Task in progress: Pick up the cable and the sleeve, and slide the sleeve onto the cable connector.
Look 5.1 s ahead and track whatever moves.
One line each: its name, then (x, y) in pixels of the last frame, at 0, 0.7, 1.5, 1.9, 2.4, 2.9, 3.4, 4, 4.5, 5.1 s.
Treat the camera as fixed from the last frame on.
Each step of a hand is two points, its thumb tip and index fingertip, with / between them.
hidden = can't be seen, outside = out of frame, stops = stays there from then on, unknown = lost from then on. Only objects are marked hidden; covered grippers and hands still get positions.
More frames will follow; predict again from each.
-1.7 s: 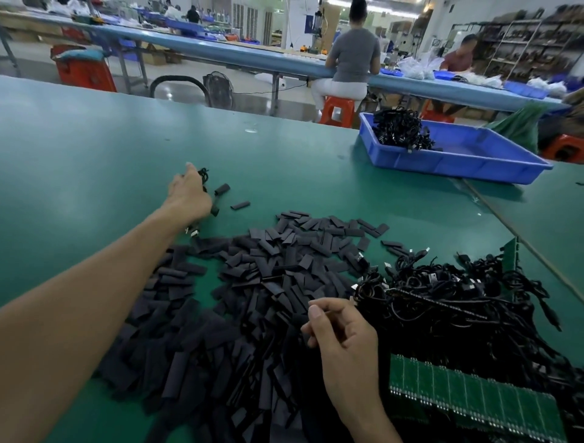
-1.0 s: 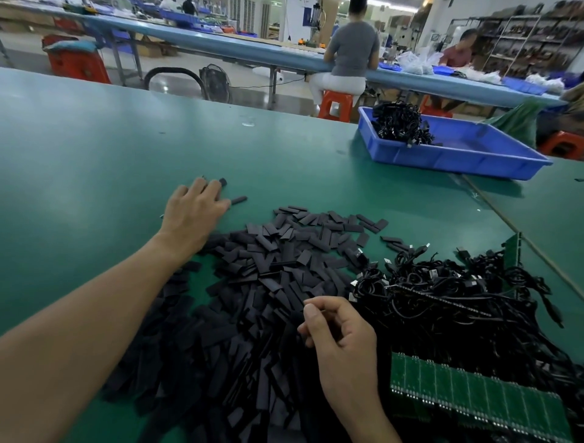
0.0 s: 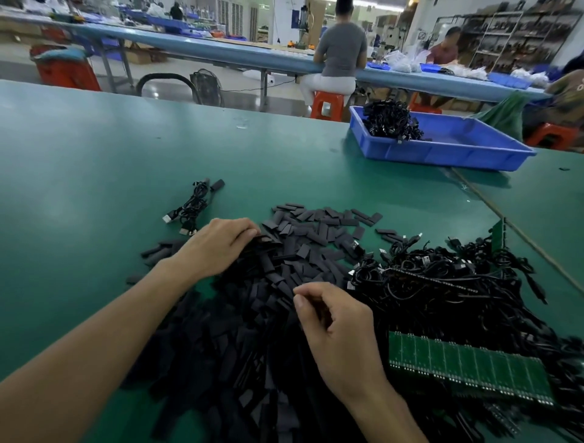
coiled black USB cable: hidden hidden hidden (378, 254) (344, 251) (334, 280) (337, 253) (329, 246) (339, 259) (309, 266)
green circuit board strip with cables: (433, 281) (399, 260) (399, 254) (422, 225) (465, 220) hidden hidden hidden hidden hidden
left hand: (252, 229)/(256, 235) (352, 255)/(353, 251) (385, 254)/(388, 259) (352, 204)/(360, 207) (259, 158)/(261, 162) (290, 205)/(310, 207) (216, 136)/(239, 140) (298, 194)/(299, 183) (332, 257)/(335, 246) (313, 234)/(311, 251)
right hand: (298, 295)/(289, 295) (397, 268)/(380, 245) (386, 262)/(390, 255) (404, 227)/(415, 226) (453, 209)/(459, 209) (338, 292)/(349, 256) (363, 277)/(404, 302) (355, 250)/(349, 262) (337, 281)/(345, 276) (376, 237)/(366, 230)

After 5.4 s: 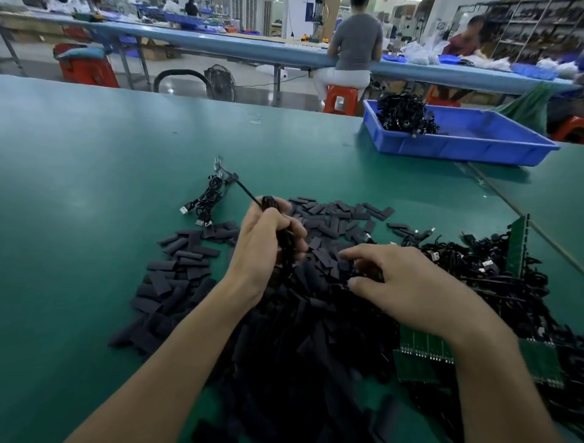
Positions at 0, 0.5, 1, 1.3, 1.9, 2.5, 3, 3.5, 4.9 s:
coiled black USB cable: (281, 233) (248, 210) (269, 241) (270, 263) (266, 280) stops
flat black sleeve: hidden hidden (310, 257) (306, 276) (320, 285) (313, 287) (313, 288) (315, 285) (314, 289)
left hand: (283, 225)/(289, 212) (255, 203)/(270, 199) (273, 238)/(272, 251) (279, 260)/(277, 261) (276, 273)/(271, 296) (279, 274)/(272, 300) (279, 270)/(274, 295) (278, 270)/(272, 292) (276, 272)/(275, 299)
right hand: (347, 276)/(333, 249) (312, 273)/(302, 252) (307, 258)/(299, 249) (298, 279)/(293, 273) (305, 285)/(308, 273) (299, 288)/(304, 275) (299, 295)/(301, 279) (302, 292)/(304, 277) (304, 291)/(306, 279)

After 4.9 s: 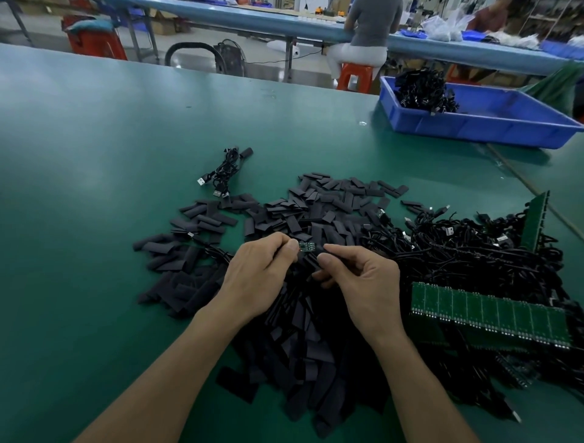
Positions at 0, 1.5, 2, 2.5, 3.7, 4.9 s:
coiled black USB cable: (285, 250) (284, 260) (286, 261) (286, 263) (294, 212) (233, 168)
flat black sleeve: (330, 256) (326, 261) (326, 262) (321, 261) (347, 209) hidden
left hand: (293, 239)/(293, 264) (296, 251)/(300, 270) (302, 253)/(299, 273) (303, 255)/(304, 273) (294, 212)/(283, 234) (403, 218)/(405, 212)
right hand: (320, 257)/(323, 246) (314, 267)/(318, 248) (319, 262)/(317, 254) (314, 263)/(317, 246) (364, 213)/(367, 205) (407, 221)/(416, 212)

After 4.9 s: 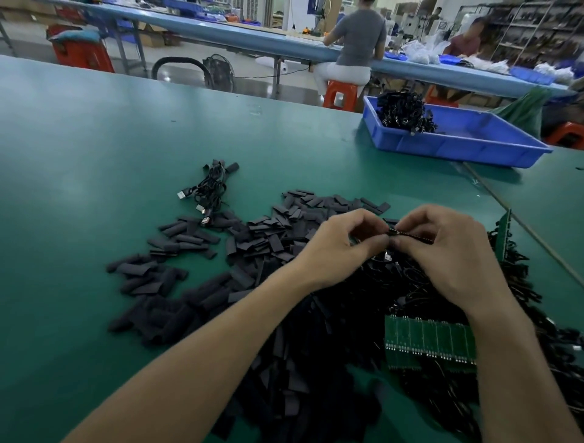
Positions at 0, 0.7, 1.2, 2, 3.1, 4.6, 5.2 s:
coiled black USB cable: hidden hidden (391, 256) hidden (259, 267) stops
green circuit board strip with cables: (411, 237) (402, 241) (404, 243) (434, 254) stops
left hand: (383, 239)/(385, 233) (396, 253)/(385, 250) (390, 254)/(388, 256) (273, 200)/(280, 186) (278, 272)/(280, 261) (277, 258)/(283, 258) (272, 257)/(282, 267)
right hand: (386, 243)/(395, 234) (403, 246)/(400, 239) (404, 249)/(396, 246) (325, 251)/(314, 240) (318, 259)/(308, 259) (309, 275)/(305, 264) (299, 281)/(302, 262)

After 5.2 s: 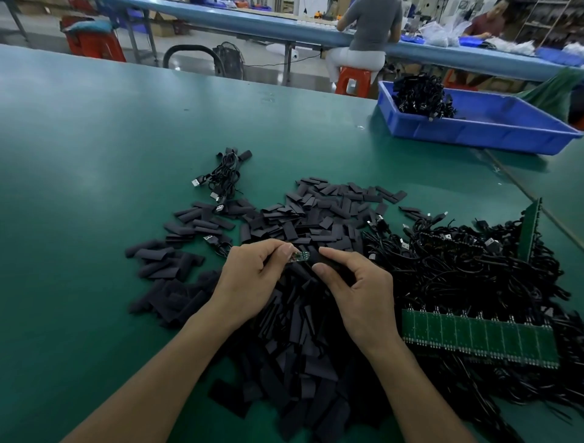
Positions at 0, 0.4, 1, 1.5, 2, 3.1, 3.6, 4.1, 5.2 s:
coiled black USB cable: (274, 256) (272, 258) (276, 259) (276, 262) (280, 266) (278, 274) (278, 270) (278, 270) (243, 167)
flat black sleeve: (327, 261) (319, 267) (320, 265) (324, 265) (325, 268) (321, 274) (317, 261) (313, 254) (260, 170)
left hand: (287, 243)/(297, 254) (289, 245)/(299, 256) (293, 243)/(290, 262) (294, 250)/(293, 269) (298, 253)/(296, 267) (302, 263)/(307, 274) (304, 258)/(303, 275) (303, 262)/(302, 277) (242, 164)/(239, 173)
right hand: (315, 267)/(317, 248) (310, 273)/(309, 253) (315, 266)/(313, 252) (313, 268)/(314, 250) (312, 271)/(314, 250) (309, 273)/(308, 255) (321, 259)/(333, 246) (313, 266)/(323, 235) (327, 271)/(317, 264)

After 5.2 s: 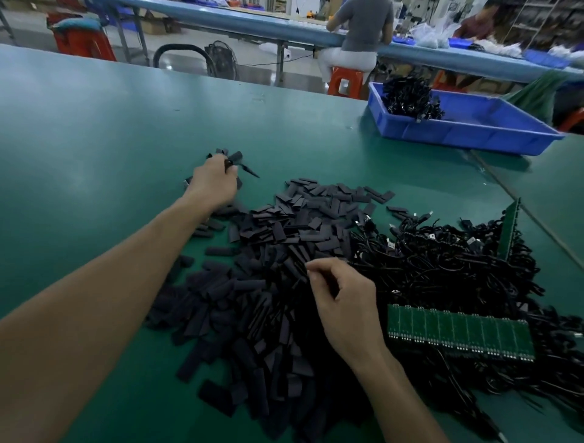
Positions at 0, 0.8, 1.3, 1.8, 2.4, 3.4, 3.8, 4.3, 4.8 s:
coiled black USB cable: (230, 168) (221, 157) (221, 160) (211, 165) stops
flat black sleeve: (249, 171) (209, 149) (185, 136) (197, 147) stops
green circuit board strip with cables: (437, 245) (437, 245) (437, 245) (437, 245) (437, 245) (426, 219) (416, 146) (309, 202) (302, 219)
left hand: (230, 165)/(228, 174) (220, 159)/(213, 147) (213, 181)/(215, 146) (242, 196)/(236, 194) (242, 205)/(248, 216) (200, 209)/(185, 209) (224, 216)/(224, 234) (295, 211)/(289, 206) (293, 226)/(290, 230)
right hand: (314, 271)/(305, 264) (318, 277)/(307, 272) (317, 282)/(308, 274) (318, 286)/(308, 275) (314, 282)/(305, 274) (415, 223)/(408, 207) (408, 154)/(405, 127) (299, 216)/(306, 208) (296, 228)/(293, 228)

